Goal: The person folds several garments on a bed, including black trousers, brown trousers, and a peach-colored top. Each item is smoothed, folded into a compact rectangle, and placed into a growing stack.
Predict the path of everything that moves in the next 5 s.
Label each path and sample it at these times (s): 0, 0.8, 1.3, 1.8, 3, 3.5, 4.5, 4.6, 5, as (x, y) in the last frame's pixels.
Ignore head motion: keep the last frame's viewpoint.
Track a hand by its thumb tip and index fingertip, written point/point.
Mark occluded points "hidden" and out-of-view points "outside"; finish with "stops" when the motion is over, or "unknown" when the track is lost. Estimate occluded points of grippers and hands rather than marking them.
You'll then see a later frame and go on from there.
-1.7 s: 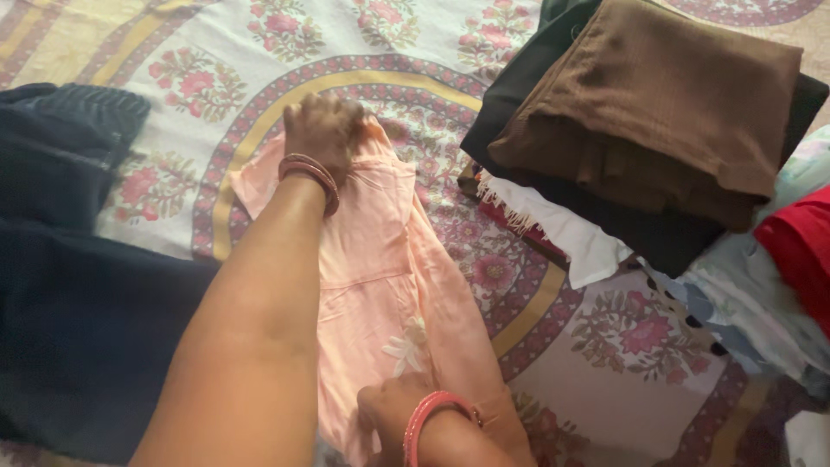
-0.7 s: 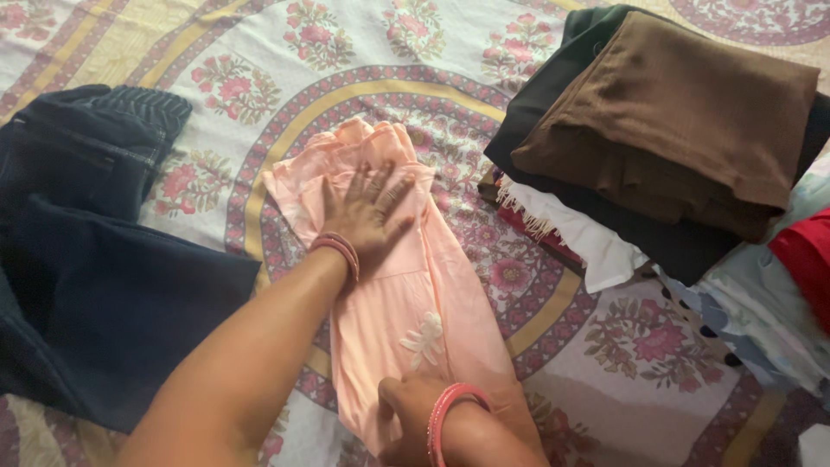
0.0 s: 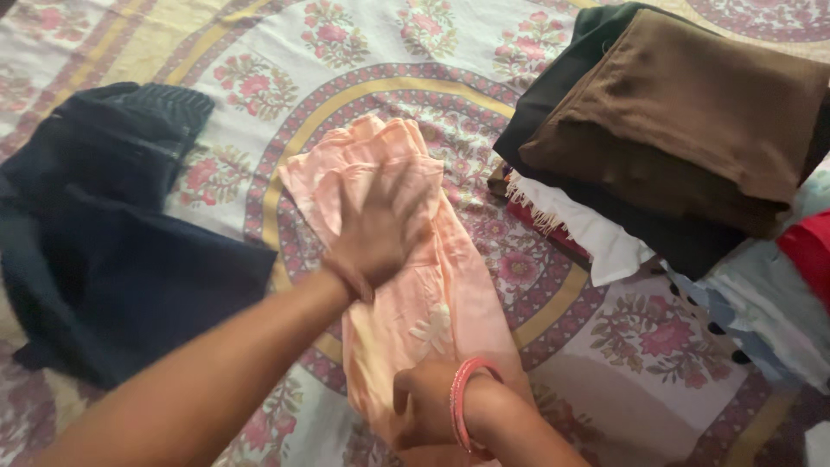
peach-colored top: (405, 279) (416, 306) (412, 316) (399, 332) (379, 276) (379, 274) (378, 275) (378, 282) (382, 330)
left hand: (421, 229)/(419, 187) (426, 240)/(413, 195) (392, 456)/(416, 382) (382, 429)/(408, 384) (337, 320)/(305, 278) (342, 364)/(330, 357) (343, 338)/(332, 319) (328, 356)/(324, 331) (301, 412)/(316, 393)
right hand: (405, 441)/(408, 412) (433, 409)/(439, 393) (498, 417)/(525, 393) (502, 411)/(501, 360) (462, 311)/(471, 287) (460, 320)/(473, 326) (469, 311)/(473, 312) (477, 334)/(484, 335) (463, 394)/(482, 384)

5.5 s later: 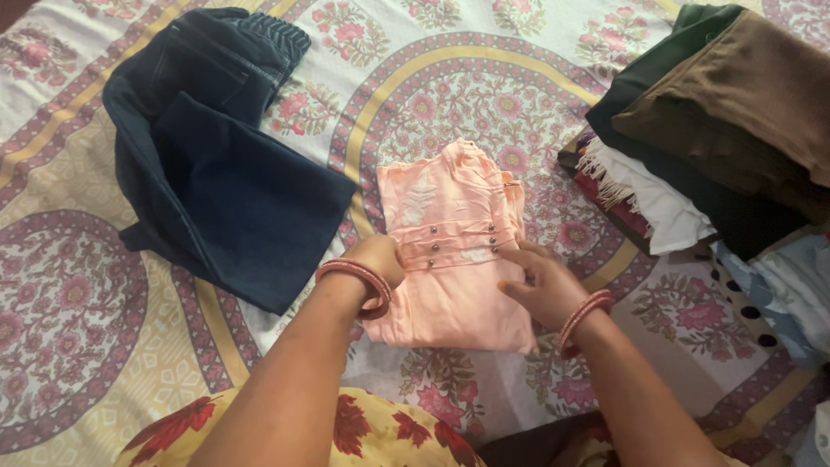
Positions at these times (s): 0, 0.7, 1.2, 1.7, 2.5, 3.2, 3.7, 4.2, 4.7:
peach-colored top: (453, 253) (448, 243) (454, 232) (469, 281) (471, 244) (452, 248) (457, 250) (477, 232) (483, 263)
left hand: (392, 273)/(403, 266) (451, 341)/(454, 292) (458, 292)/(453, 263) (410, 337)/(421, 323) (395, 202)/(396, 198) (451, 305)/(448, 231) (432, 295)/(440, 218) (435, 249)/(430, 218) (435, 228)/(409, 194)
right hand: (502, 285)/(502, 250) (476, 354)/(467, 301) (504, 295)/(506, 285) (548, 331)/(525, 321) (526, 235)/(546, 198) (463, 273)/(473, 225) (466, 283)/(504, 205) (502, 264)/(509, 225) (538, 235)/(555, 221)

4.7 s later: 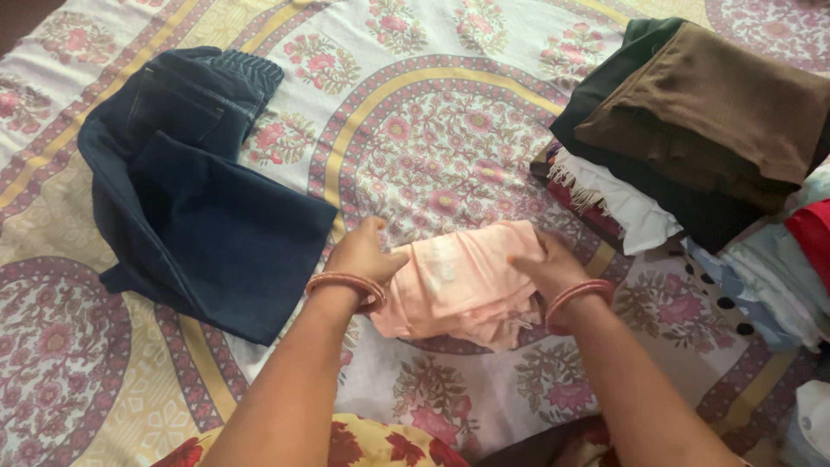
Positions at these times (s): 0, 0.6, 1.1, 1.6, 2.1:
left hand: (410, 253)/(383, 222) (441, 274)/(425, 247) (418, 305)/(408, 280) (428, 258)/(422, 241) (413, 249)/(406, 243)
right hand: (510, 252)/(526, 236) (513, 277)/(527, 248) (526, 315)/(541, 292) (522, 240)/(519, 233) (527, 240)/(535, 230)

